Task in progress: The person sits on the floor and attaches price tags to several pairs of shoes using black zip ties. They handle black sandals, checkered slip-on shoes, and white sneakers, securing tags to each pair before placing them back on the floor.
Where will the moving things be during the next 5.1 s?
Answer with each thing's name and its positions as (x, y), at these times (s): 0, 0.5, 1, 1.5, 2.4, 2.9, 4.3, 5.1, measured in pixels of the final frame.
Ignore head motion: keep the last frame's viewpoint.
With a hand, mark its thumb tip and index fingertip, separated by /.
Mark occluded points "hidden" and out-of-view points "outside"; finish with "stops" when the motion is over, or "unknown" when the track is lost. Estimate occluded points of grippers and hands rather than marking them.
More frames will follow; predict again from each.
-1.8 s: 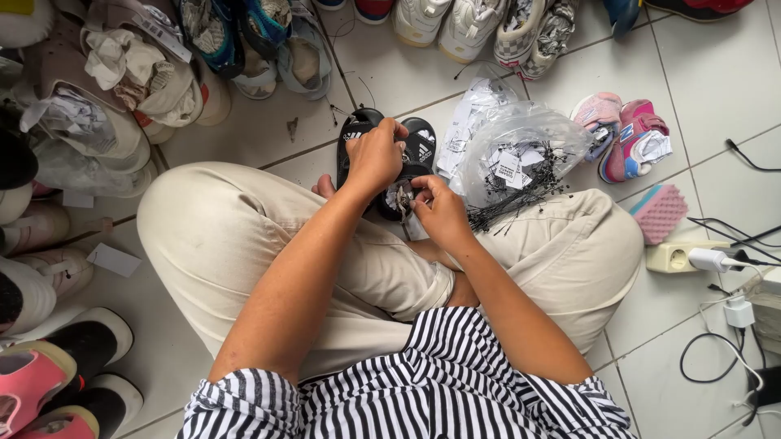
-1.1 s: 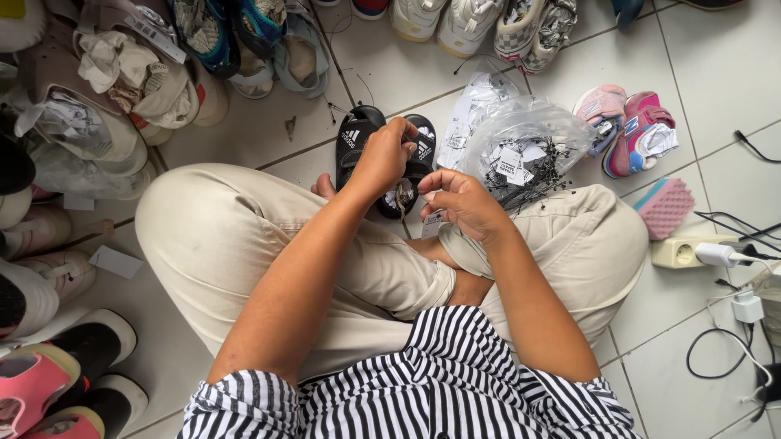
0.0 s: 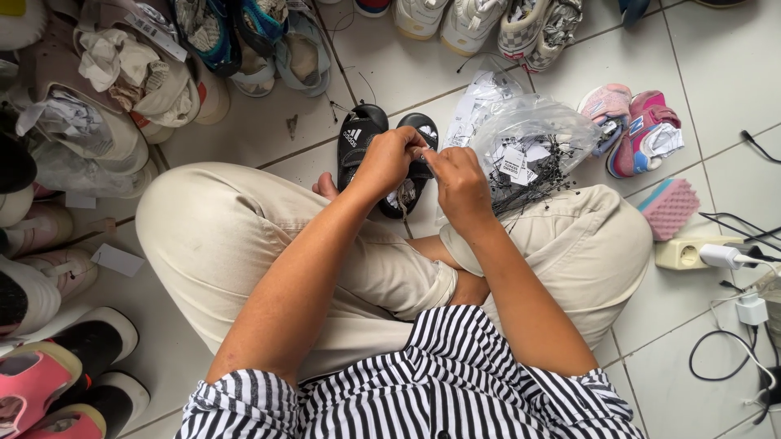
right hand: (433, 159)/(428, 154) (436, 151)/(434, 125) (432, 155)/(434, 125) (419, 154)/(422, 145) (430, 148)/(432, 141) (429, 146)/(430, 141) (430, 146)/(427, 152) (429, 149)/(426, 151)

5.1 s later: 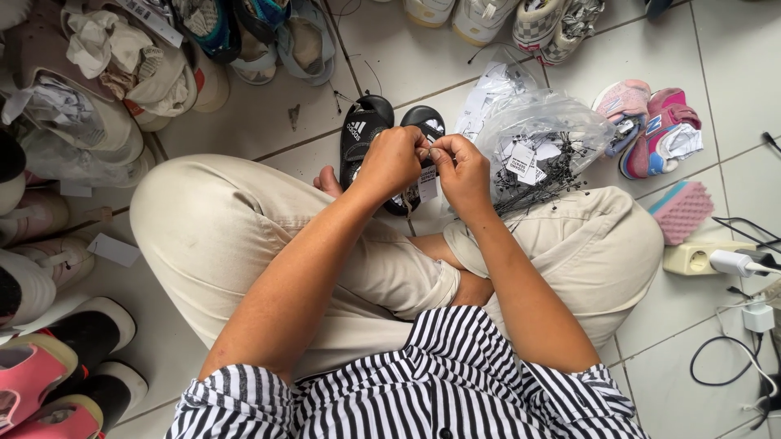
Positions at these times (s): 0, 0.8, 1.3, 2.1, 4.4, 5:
black sandal: (361, 138) (369, 149) (373, 154) (196, 209) hidden hidden
black sandal: (415, 161) (409, 164) (415, 164) (350, 79) hidden hidden
left hand: (422, 150)/(421, 157) (362, 149)/(354, 134) (378, 164)/(360, 142) (277, 226)/(128, 162) (90, 320)/outside (494, 98)/(512, 56)
right hand: (435, 147)/(432, 149) (429, 152)/(436, 127) (413, 189)/(433, 188) (369, 175)/(364, 126) (487, 165)/(479, 157) (565, 85)/(577, 58)

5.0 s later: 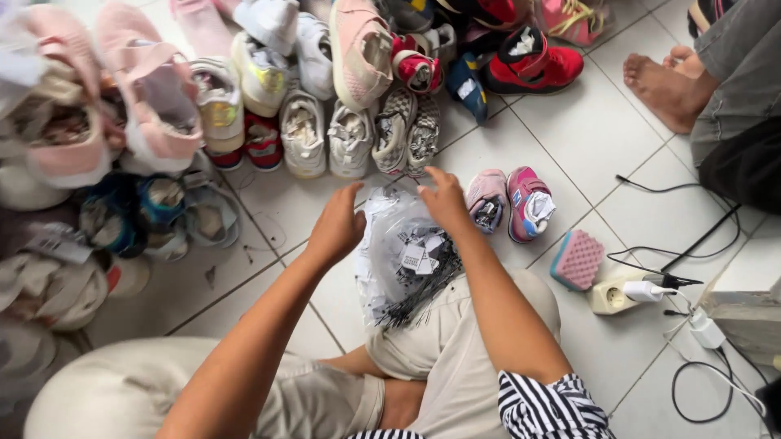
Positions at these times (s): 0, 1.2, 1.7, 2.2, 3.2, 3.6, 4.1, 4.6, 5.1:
checkered slip-on shoe: (392, 128) (339, 203) (279, 282) stops
checkered slip-on shoe: (422, 134) (448, 142) (328, 272) (323, 268) stops
left hand: (360, 216)/(362, 183) (334, 261)/(323, 245) (282, 319)/(285, 315) (282, 319)/(285, 314) (369, 277)/(371, 266) (370, 275)/(376, 262) (369, 273)/(370, 262) (362, 271)/(366, 263) (377, 270)/(379, 256)
right hand: (421, 189)/(424, 168) (454, 192)/(463, 191) (323, 329)/(334, 321) (418, 267)/(410, 264) (393, 247)/(404, 251) (410, 248)/(417, 249) (403, 248)/(420, 254) (404, 253)/(407, 256) (412, 258)/(411, 257)

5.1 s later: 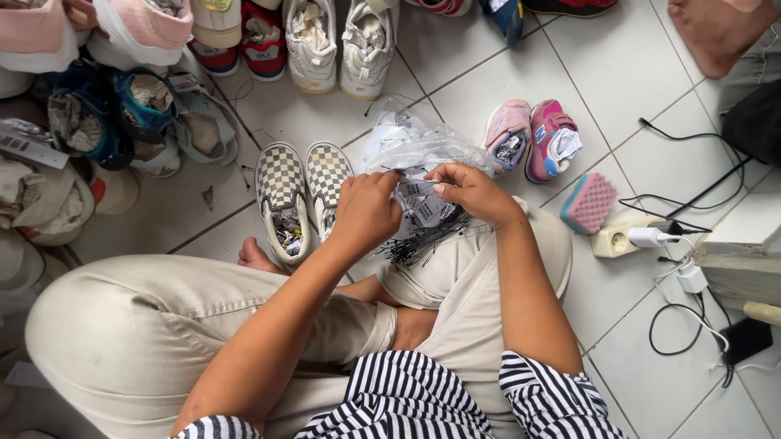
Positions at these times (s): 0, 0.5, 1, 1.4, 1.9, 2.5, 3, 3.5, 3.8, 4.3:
left hand: (396, 199)/(397, 184) (390, 177)/(391, 179) (388, 185)/(395, 174) (392, 179)/(399, 174) (404, 219)/(403, 220) (401, 210)/(409, 195) (395, 211)/(407, 194) (416, 226)/(422, 222) (418, 227)/(418, 225) (417, 190)/(417, 172)
right hand: (435, 188)/(434, 187) (444, 183)/(439, 181) (446, 185)/(440, 185) (446, 185)/(441, 185) (437, 184)/(434, 180) (443, 195)/(437, 183) (457, 184)/(458, 177) (453, 178)/(460, 170) (455, 175)/(461, 166) (458, 175)/(464, 159)

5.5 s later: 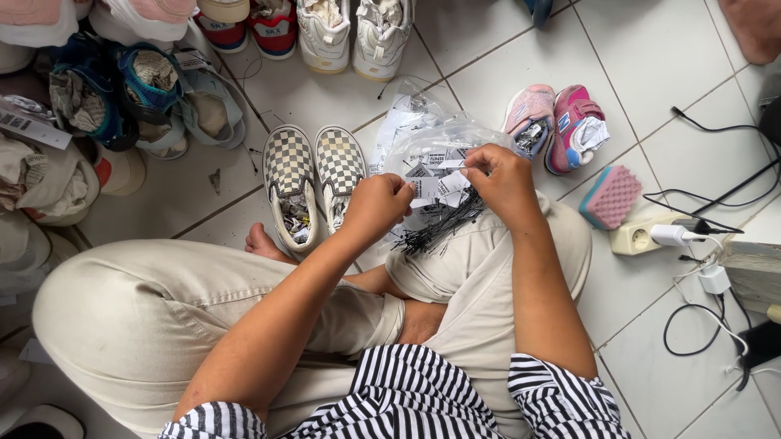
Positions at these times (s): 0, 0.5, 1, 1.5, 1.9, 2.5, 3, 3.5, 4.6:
white price tag: hidden hidden hidden hidden (451, 176) (430, 197) (436, 208) hidden hidden
left hand: (412, 186)/(410, 204) (419, 187)/(400, 199) (399, 171)/(391, 137) (407, 172)/(422, 170) (388, 176)/(396, 166) (429, 186)/(426, 175) (429, 186)/(429, 170) (452, 207)/(442, 189) (431, 222)/(416, 176)
right hand: (467, 170)/(467, 162) (461, 175)/(465, 169) (420, 154)/(427, 152) (413, 187)/(429, 166) (439, 192)/(435, 164) (465, 186)/(444, 168) (481, 173)/(475, 151) (509, 170)/(503, 156) (445, 168)/(445, 169)

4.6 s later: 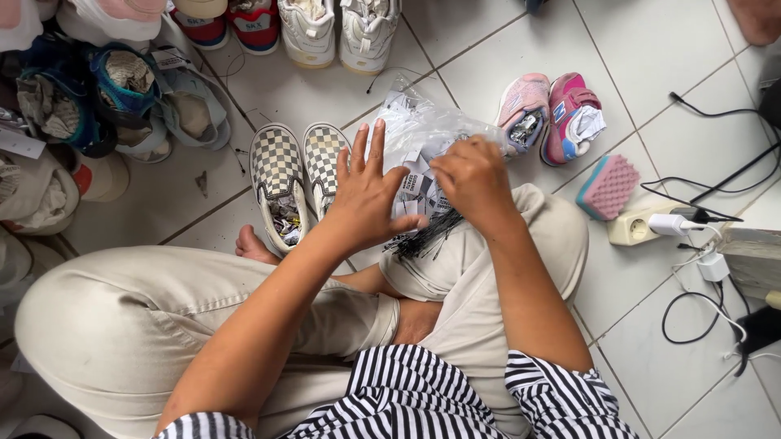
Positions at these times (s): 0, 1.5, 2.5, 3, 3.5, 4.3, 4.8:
white price tag: hidden hidden (352, 155) (325, 156) (294, 228) (282, 210) (289, 210)
left hand: (423, 221)/(407, 174) (421, 185)/(407, 153) (347, 132)/(347, 138) (314, 132)/(317, 131) (278, 207)/(287, 206) (262, 187)/(266, 183) (273, 188)/(278, 185)
right hand: (436, 164)/(436, 165) (460, 165)/(455, 161) (453, 164)/(449, 160) (392, 230)/(392, 204) (405, 183)/(398, 167) (458, 163)/(432, 125) (468, 155)/(451, 125)

